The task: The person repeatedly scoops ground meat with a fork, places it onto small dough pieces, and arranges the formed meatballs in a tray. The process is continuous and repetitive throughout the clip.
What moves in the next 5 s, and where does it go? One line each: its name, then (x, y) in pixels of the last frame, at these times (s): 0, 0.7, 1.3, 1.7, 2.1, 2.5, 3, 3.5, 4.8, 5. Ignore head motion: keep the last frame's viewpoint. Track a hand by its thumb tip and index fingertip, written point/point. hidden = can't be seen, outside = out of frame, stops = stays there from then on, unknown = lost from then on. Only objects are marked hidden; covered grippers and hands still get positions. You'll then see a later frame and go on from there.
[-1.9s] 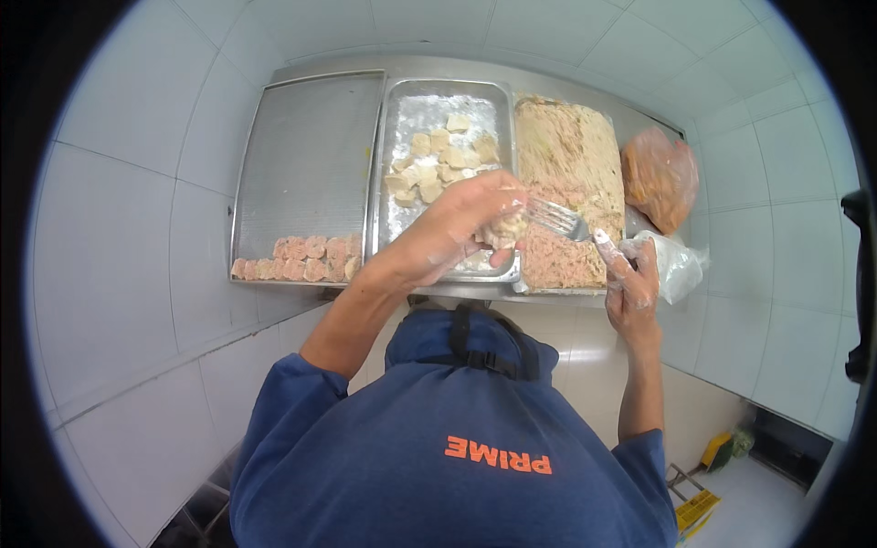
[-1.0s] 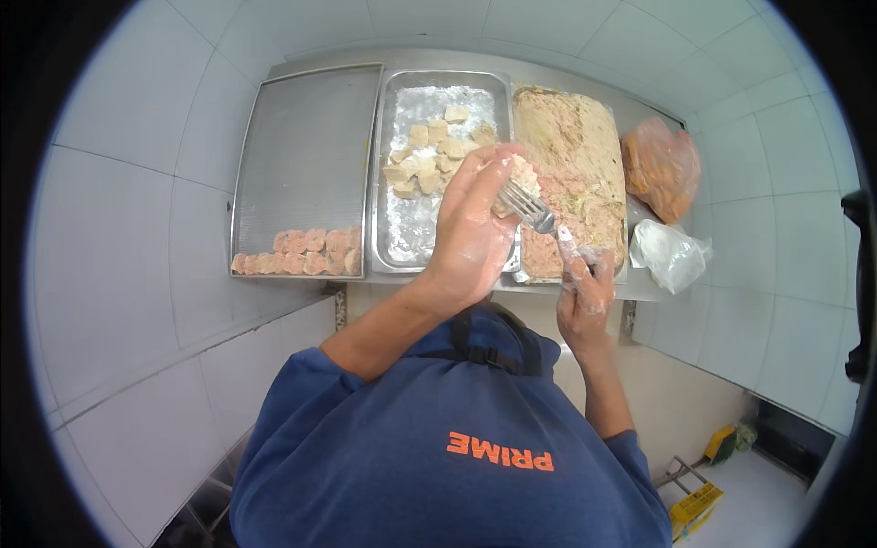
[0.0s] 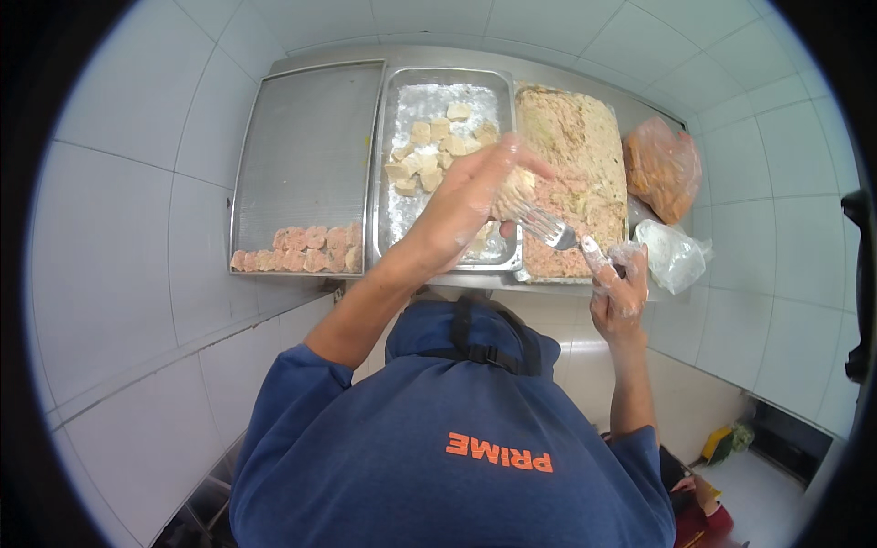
metal fork: (565, 237) (583, 226) (560, 219) (552, 227) (576, 215) (576, 215) (555, 228) (564, 231) (596, 216) (594, 219)
small dough piece: (514, 192) (507, 196) (500, 173) (501, 169) (510, 183) (498, 161) (501, 164) (492, 197) (279, 238) (270, 240)
left hand: (511, 140)/(542, 185) (507, 144)/(531, 182) (507, 161)/(515, 150) (499, 151)/(518, 144) (513, 154)/(536, 152) (497, 158)/(496, 144) (504, 149)/(526, 145) (513, 159)/(534, 185) (274, 219)/(268, 207) (368, 183)/(372, 174)
right hand: (597, 273)/(582, 244) (614, 264)/(598, 232) (584, 265)/(573, 231) (574, 271)/(566, 237) (605, 253)/(592, 220) (605, 257)/(591, 225) (579, 271)/(568, 238) (597, 263)/(581, 233) (604, 268)/(600, 229) (602, 269)/(598, 231)

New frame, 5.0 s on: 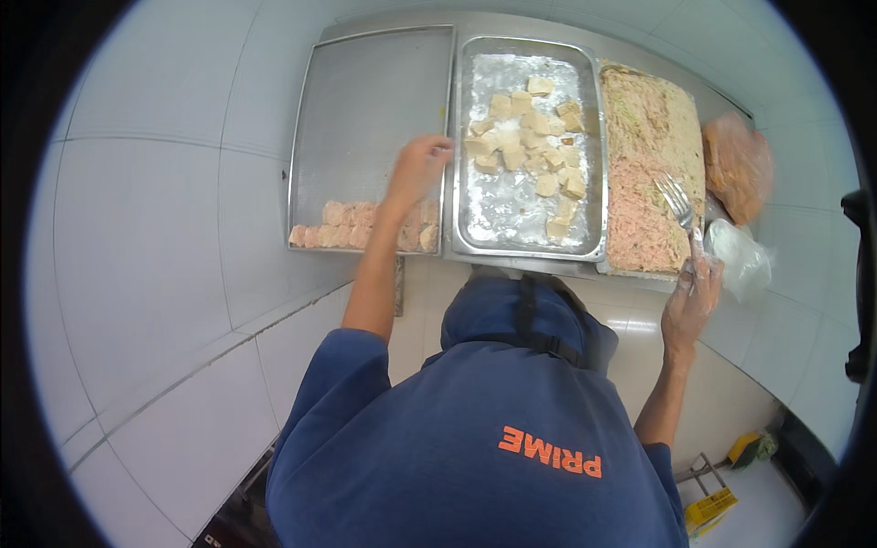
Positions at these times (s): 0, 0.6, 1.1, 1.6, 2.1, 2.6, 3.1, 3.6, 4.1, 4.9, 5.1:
metal fork: (688, 222) (671, 212) (649, 187) (679, 209) (679, 260) (673, 259) (648, 236) (669, 189) (646, 213) (676, 229) (659, 215)
small dough piece: (480, 145) (502, 140) (491, 174) (605, 190) (694, 223) (674, 243) (582, 186) (678, 150) (694, 164) (686, 200) (653, 209)
left hand: (447, 156)/(449, 146) (506, 149)/(500, 130) (482, 157)/(488, 145) (590, 161)/(607, 151) (677, 197)/(696, 186) (662, 203)/(675, 232) (576, 164)/(591, 148) (647, 118)/(653, 113) (664, 126)/(677, 137) (683, 152)/(677, 193) (659, 158)/(648, 203)
right hand: (690, 274)/(692, 237) (676, 252)/(679, 223) (650, 203)/(649, 191) (689, 269)/(687, 237) (687, 304)/(690, 270) (693, 297)/(689, 271) (667, 283)/(664, 255) (677, 244)/(680, 210) (660, 260)/(666, 232) (697, 263)/(698, 238) (694, 255)/(689, 228)

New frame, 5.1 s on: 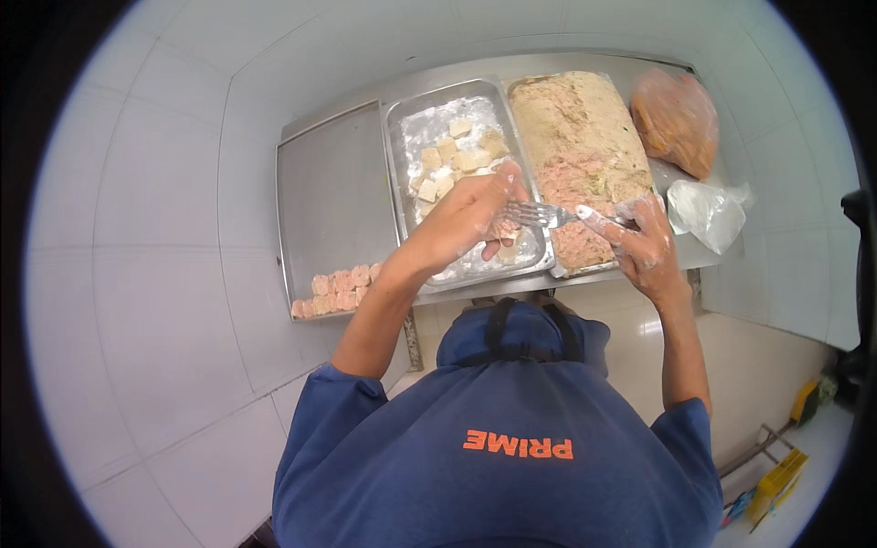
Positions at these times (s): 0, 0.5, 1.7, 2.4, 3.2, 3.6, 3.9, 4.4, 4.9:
metal fork: (558, 216) (555, 210) (606, 185) (592, 185) (568, 203) (562, 230) (563, 233) (567, 211) (538, 212)
small dough piece: (504, 219) (299, 261) (308, 294) stops
small dough piece: hidden hidden (451, 206) (437, 200) (506, 182) (479, 187) (474, 196) (455, 204) (456, 187)
left hand: (506, 169)/(524, 212) (315, 254)/(307, 250) (454, 213)/(443, 198) (435, 193)/(441, 181) (475, 163)/(513, 151) (466, 173)/(498, 156) (466, 178)/(501, 165) (449, 171)/(474, 168) (446, 175)/(465, 164)
right hand: (615, 239)/(590, 217) (581, 252)/(562, 219) (619, 225)/(619, 197) (601, 201)/(596, 193) (587, 251)/(574, 216) (591, 267)/(568, 235) (594, 267)/(566, 237) (600, 240)/(571, 215) (571, 253)/(544, 219)

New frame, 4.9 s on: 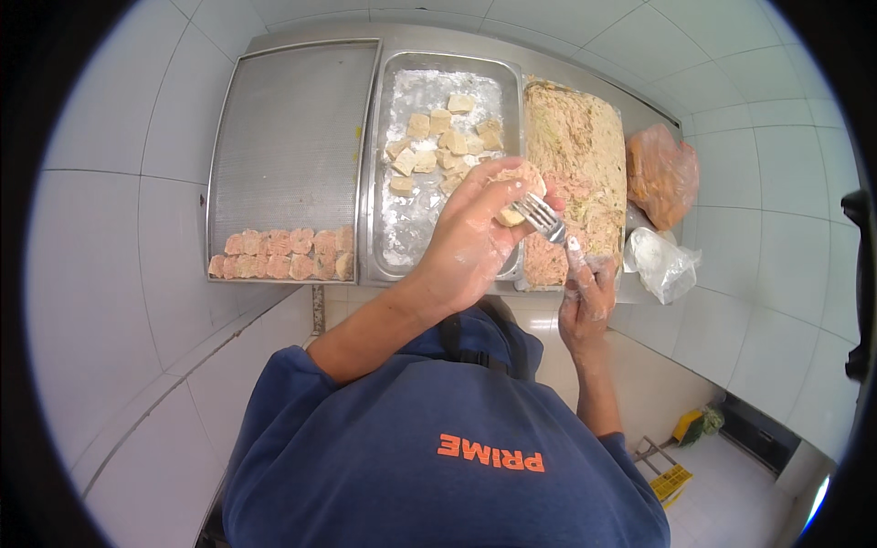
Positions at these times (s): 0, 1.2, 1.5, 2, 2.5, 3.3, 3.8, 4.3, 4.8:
metal fork: (556, 232) (577, 250) (577, 253) (592, 238) (563, 236) (568, 249) (581, 242) (557, 236) (561, 236)
small dough piece: (518, 192) (516, 219) (518, 243) (497, 191) (510, 196) (519, 223) (513, 205) (506, 188) (502, 203)
left hand: (510, 173)/(524, 165) (539, 178)/(558, 192) (555, 197)/(557, 234) (495, 167)/(514, 172) (517, 184)/(529, 169) (529, 176)/(548, 218) (512, 168)/(533, 183) (507, 183)/(513, 165) (498, 177)/(522, 169)
right hand: (572, 279)/(567, 244) (605, 280)/(593, 256) (608, 276)/(593, 255) (610, 276)/(605, 246) (581, 282)/(575, 249) (599, 276)/(584, 254) (611, 273)/(597, 247) (579, 279)/(571, 249) (585, 277)/(576, 249)

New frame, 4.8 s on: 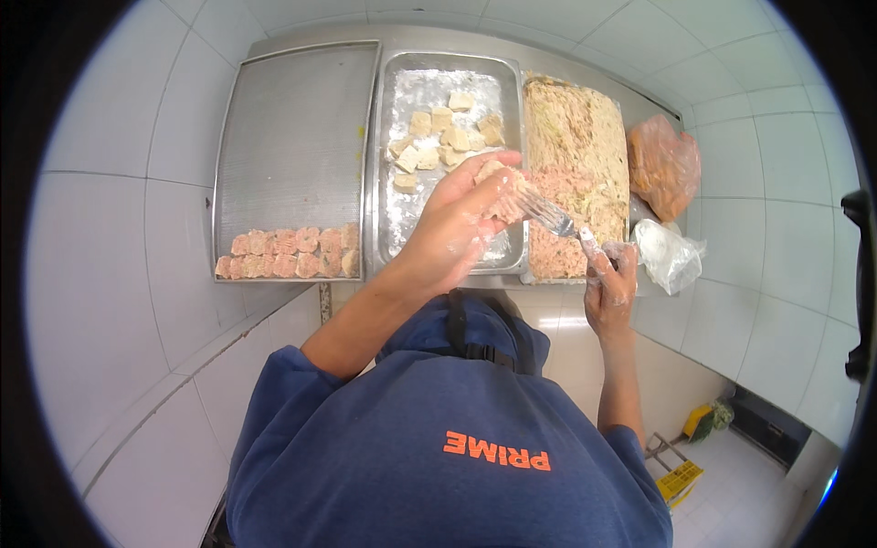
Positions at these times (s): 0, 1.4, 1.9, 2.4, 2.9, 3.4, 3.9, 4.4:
metal fork: (565, 226) (590, 218) (632, 215) (600, 202) (603, 200) (588, 232) (589, 252) (602, 236)
small dough piece: (504, 190) (223, 246) stops
small dough piece: (408, 159) (408, 159) (433, 158) (455, 158) (514, 176) (631, 191) (595, 185) (586, 218)
left hand: (499, 166)/(523, 159) (286, 197)/(280, 184) (414, 168)/(406, 153) (439, 161)/(435, 147) (491, 168)/(489, 161) (578, 178)/(596, 169) (557, 170)/(580, 165) (568, 165)/(581, 206)
right hand: (590, 267)/(580, 237) (600, 263)/(597, 231) (632, 266)/(636, 238) (602, 216)/(602, 202) (614, 236)/(611, 212) (599, 282)/(599, 245) (602, 287)/(601, 257) (612, 275)/(607, 251)

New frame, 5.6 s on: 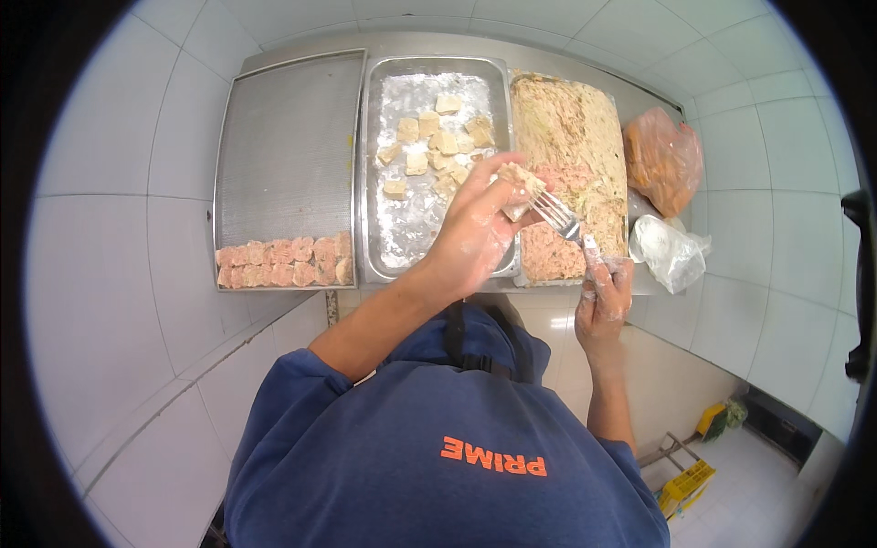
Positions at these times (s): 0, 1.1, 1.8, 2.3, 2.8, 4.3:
metal fork: (571, 230) (567, 225) (582, 231) (561, 229) (561, 232) (591, 218)
small dough piece: (518, 190) (519, 210) (493, 174) (506, 177) (518, 196) (338, 214)
left hand: (515, 177)/(535, 166) (519, 169)/(549, 182) (489, 148)/(514, 154) (516, 174)/(514, 156) (507, 161)/(533, 159) (345, 210)/(338, 200)
right hand: (590, 281)/(582, 247) (598, 273)/(587, 241) (607, 268)/(597, 243) (585, 269)/(578, 240) (587, 272)/(576, 243) (601, 266)/(599, 233)

